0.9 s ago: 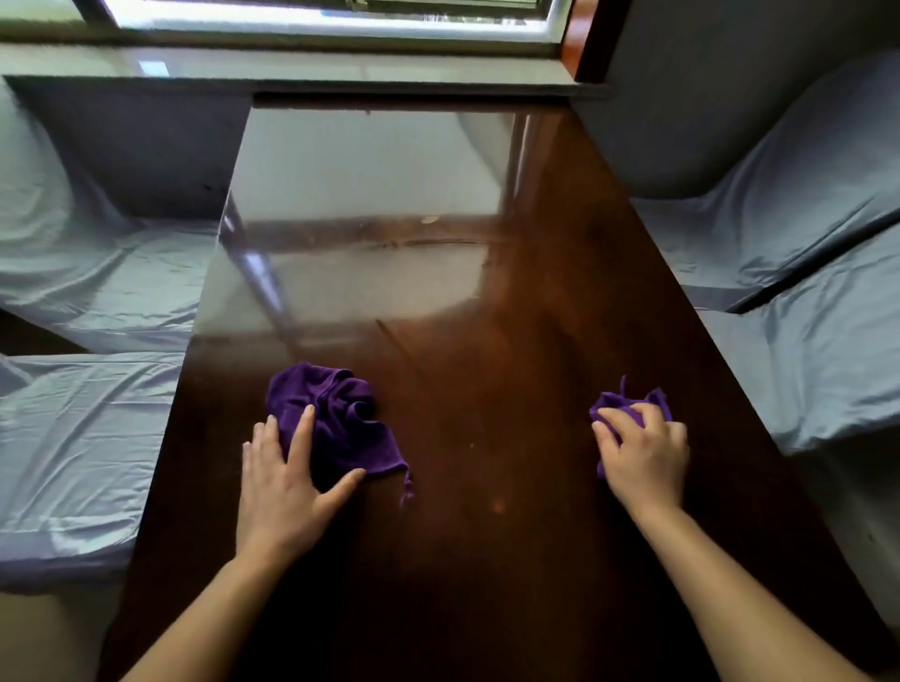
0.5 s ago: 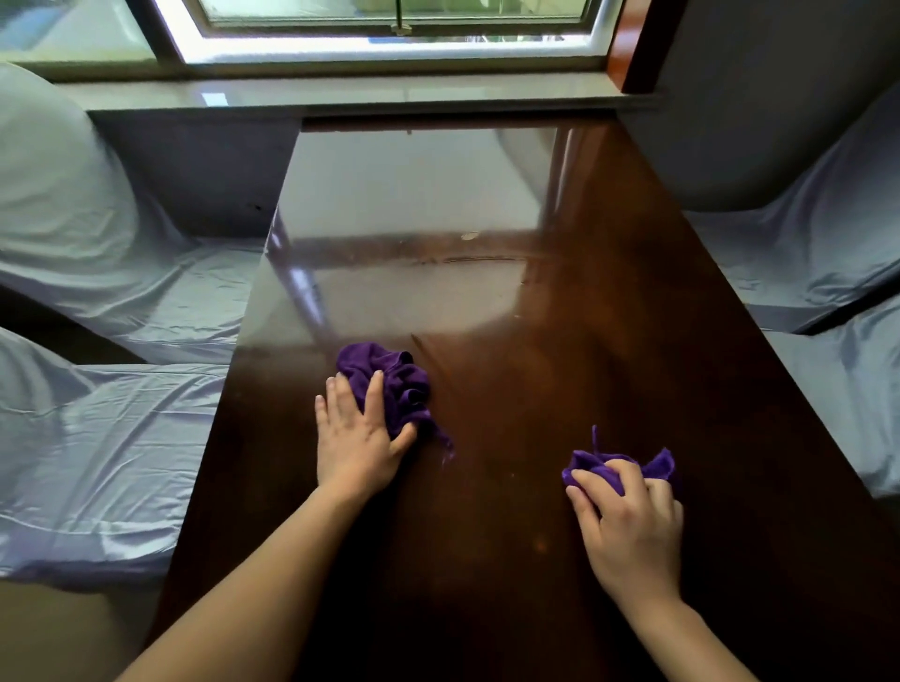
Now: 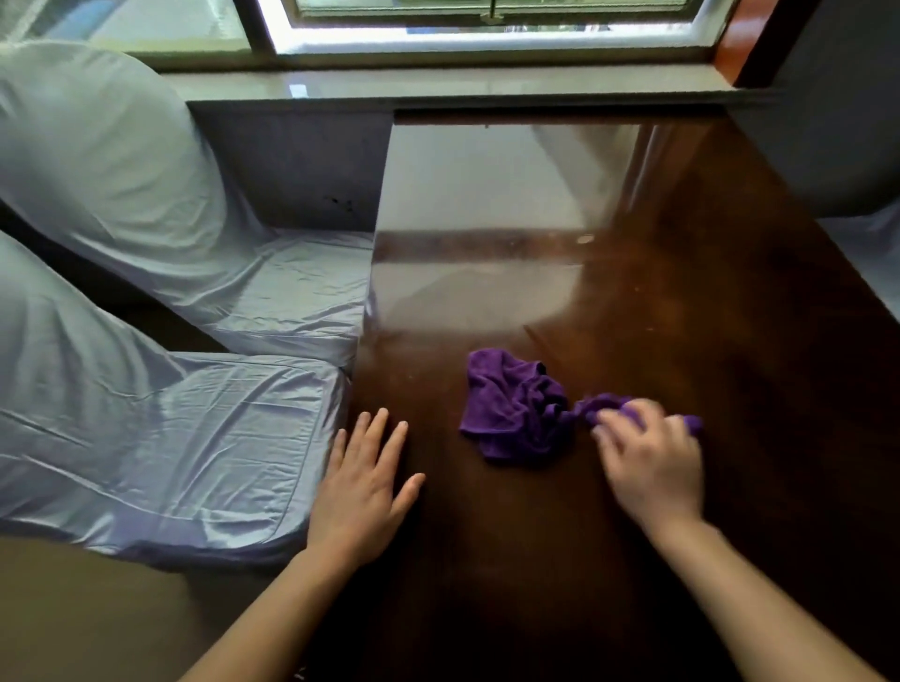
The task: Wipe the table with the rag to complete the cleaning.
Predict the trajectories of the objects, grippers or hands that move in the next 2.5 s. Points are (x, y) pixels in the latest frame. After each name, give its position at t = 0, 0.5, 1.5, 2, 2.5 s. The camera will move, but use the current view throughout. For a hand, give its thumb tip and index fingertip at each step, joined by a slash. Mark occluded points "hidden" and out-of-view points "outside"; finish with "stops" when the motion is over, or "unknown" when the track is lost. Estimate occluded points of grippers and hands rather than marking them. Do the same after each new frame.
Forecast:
small bunched purple rag: (633, 418) (433, 577) (460, 316) (409, 402) (420, 365)
left hand: (418, 474)/(400, 421) (382, 467)/(369, 418) (380, 468)/(368, 428) (366, 469)/(365, 432) (388, 478)/(381, 448)
right hand: (609, 429)/(616, 419) (391, 615)/(389, 577) (451, 314)/(459, 312) (385, 423)/(391, 413) (388, 376)/(399, 358)

